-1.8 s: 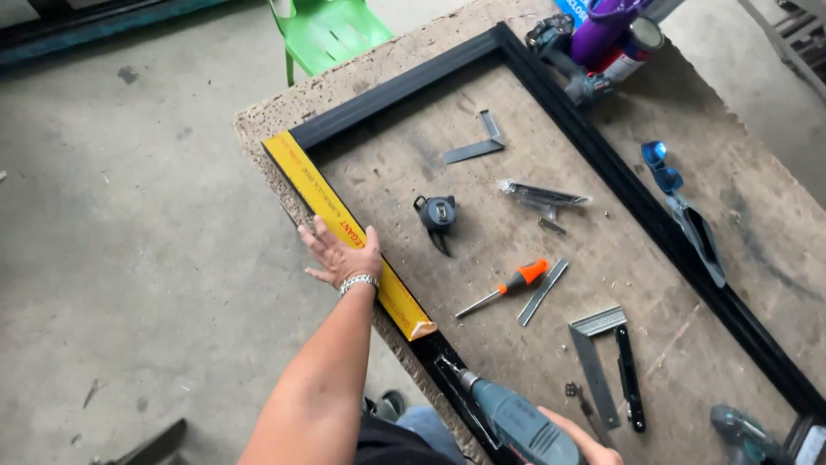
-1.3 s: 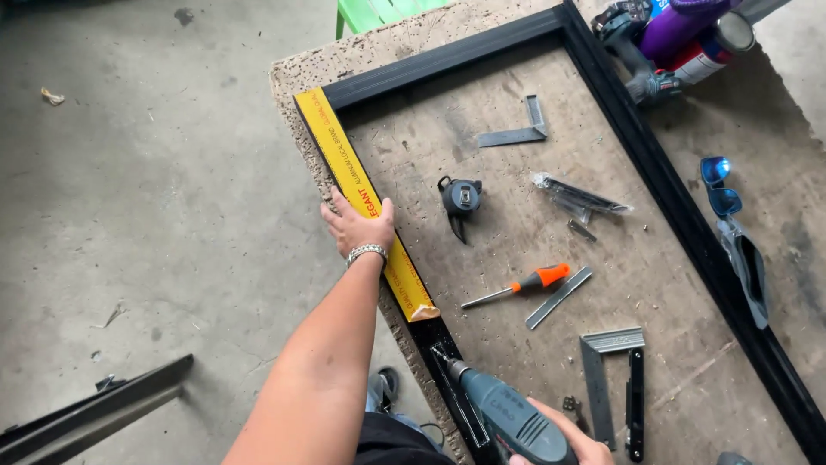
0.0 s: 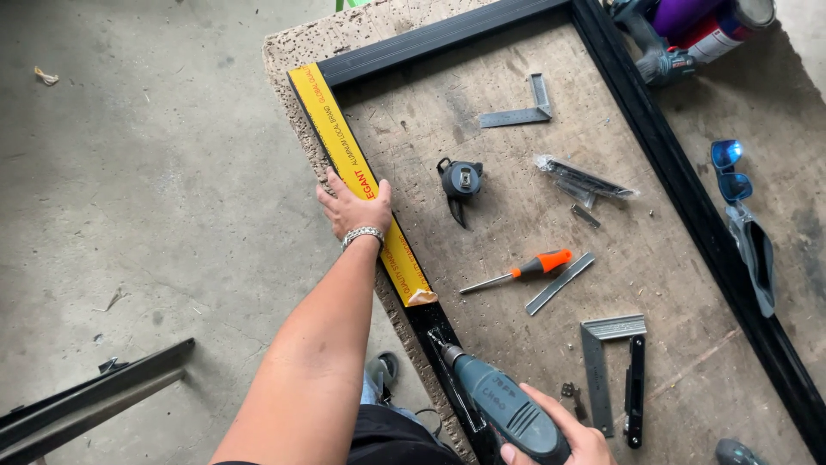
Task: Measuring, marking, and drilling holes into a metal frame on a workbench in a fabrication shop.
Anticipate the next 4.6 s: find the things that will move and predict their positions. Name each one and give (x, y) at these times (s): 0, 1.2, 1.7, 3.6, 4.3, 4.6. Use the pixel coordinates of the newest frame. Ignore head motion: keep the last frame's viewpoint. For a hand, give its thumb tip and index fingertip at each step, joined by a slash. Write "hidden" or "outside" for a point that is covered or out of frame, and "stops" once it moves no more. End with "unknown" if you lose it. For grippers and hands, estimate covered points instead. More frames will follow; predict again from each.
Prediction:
teal corded drill: (507, 406) (526, 322) (535, 299) hidden (476, 399) (453, 403)
right hand: (502, 442)/(523, 385) (536, 336)/(540, 340) (558, 300)/(547, 302) unknown

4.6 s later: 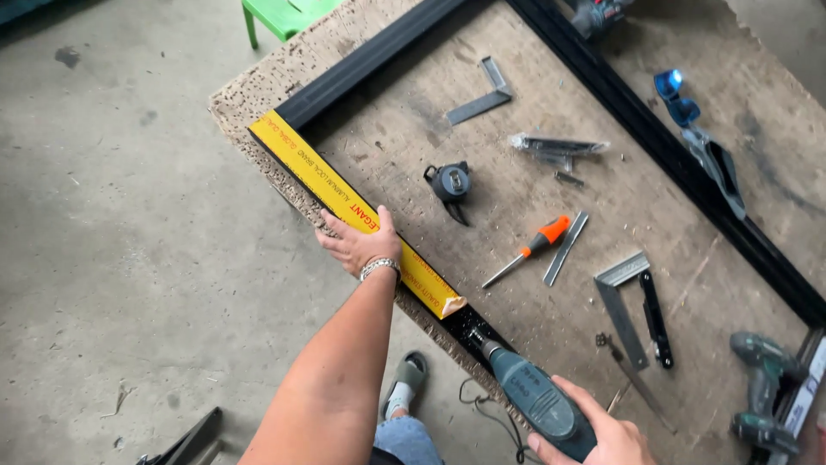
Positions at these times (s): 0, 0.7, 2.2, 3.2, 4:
teal corded drill: (536, 398) (447, 418) (441, 419) outside (711, 291)
left hand: (379, 209)/(321, 215) (382, 208)/(322, 215) (391, 209)/(329, 212) (386, 212)/(324, 216) (398, 204)/(334, 213)
right hand: (532, 435)/(555, 377) outside/(473, 403) (424, 456)/(457, 408) outside (685, 327)/(723, 291)

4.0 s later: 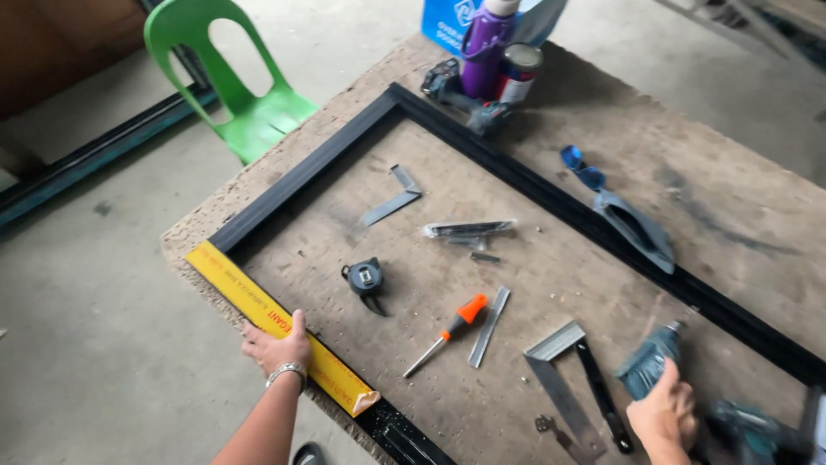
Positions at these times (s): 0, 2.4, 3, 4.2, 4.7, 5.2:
teal corded drill: (652, 362) (643, 385) stops
orange-handled screwdriver: (450, 332) (450, 332) (450, 332) (426, 439) (412, 421) (457, 350)
left hand: (297, 314)/(243, 330) (291, 303)/(271, 315) (292, 324)/(238, 339) (290, 321)/(240, 331) stops
right hand: (643, 406)/(670, 360) outside outside (420, 452)/(446, 440) (393, 441)/(396, 425) (430, 349)/(436, 311)

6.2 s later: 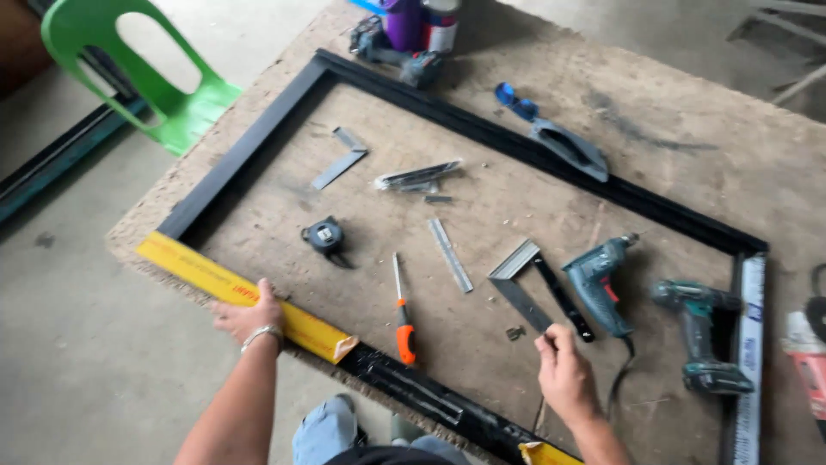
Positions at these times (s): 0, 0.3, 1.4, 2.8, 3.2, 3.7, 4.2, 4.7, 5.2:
flat metal file: (552, 346) (434, 388) (412, 386) (321, 354) (300, 314) (373, 271) (380, 278) (494, 377) (533, 398)
left hand: (263, 280)/(211, 308) (282, 282)/(264, 253) (369, 376)/(378, 346) (311, 354)/(324, 321) (284, 351)/(291, 289) (364, 255)/(369, 249) (374, 279)/(382, 266) (343, 366)/(348, 359) (370, 384)/(362, 371)
right hand: (542, 344)/(548, 336) (433, 395)/(430, 380) (381, 380)/(389, 378) (322, 364)/(333, 349) (303, 331)/(320, 328) (354, 293)/(366, 296) (367, 312)/(375, 312) (489, 377)/(485, 361) (537, 420)/(537, 411)

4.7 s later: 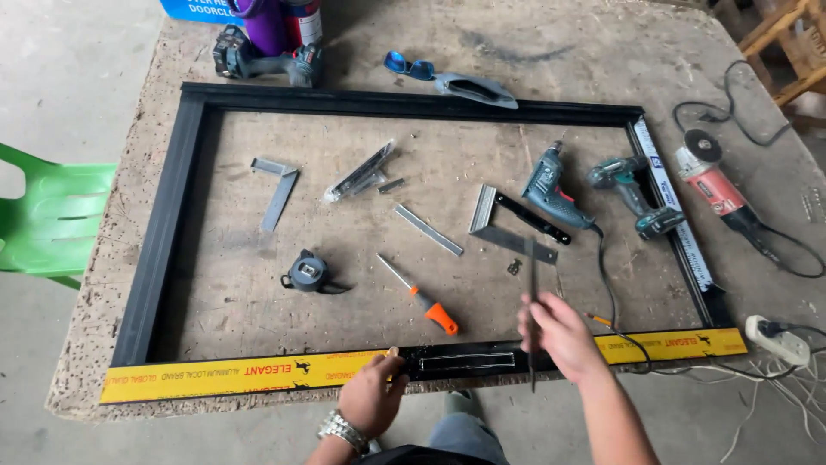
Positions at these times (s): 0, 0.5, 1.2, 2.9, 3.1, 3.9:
flat metal file: (532, 307) (556, 308) (550, 309) hidden (475, 385) (442, 374)
thin aluminum strip: hidden hidden (568, 360) (243, 247) stops
left hand: (407, 375)/(405, 367) (435, 376)/(418, 371) (587, 365)/(598, 343) (252, 311)/(225, 300) (258, 313)/(241, 305) (261, 313)/(247, 305)
right hand: (534, 309)/(521, 298) (570, 322)/(564, 316) (561, 319)/(552, 314) unknown

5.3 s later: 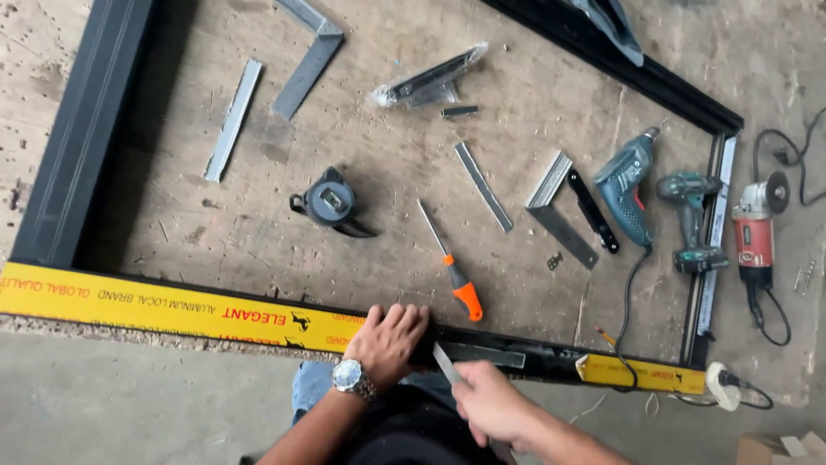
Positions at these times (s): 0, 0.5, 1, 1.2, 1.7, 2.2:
right hand: (458, 384)/(458, 399) (460, 386)/(456, 391) (468, 375)/(451, 378) (463, 377)/(461, 385) (467, 373)/(461, 383) (470, 379)/(470, 383)

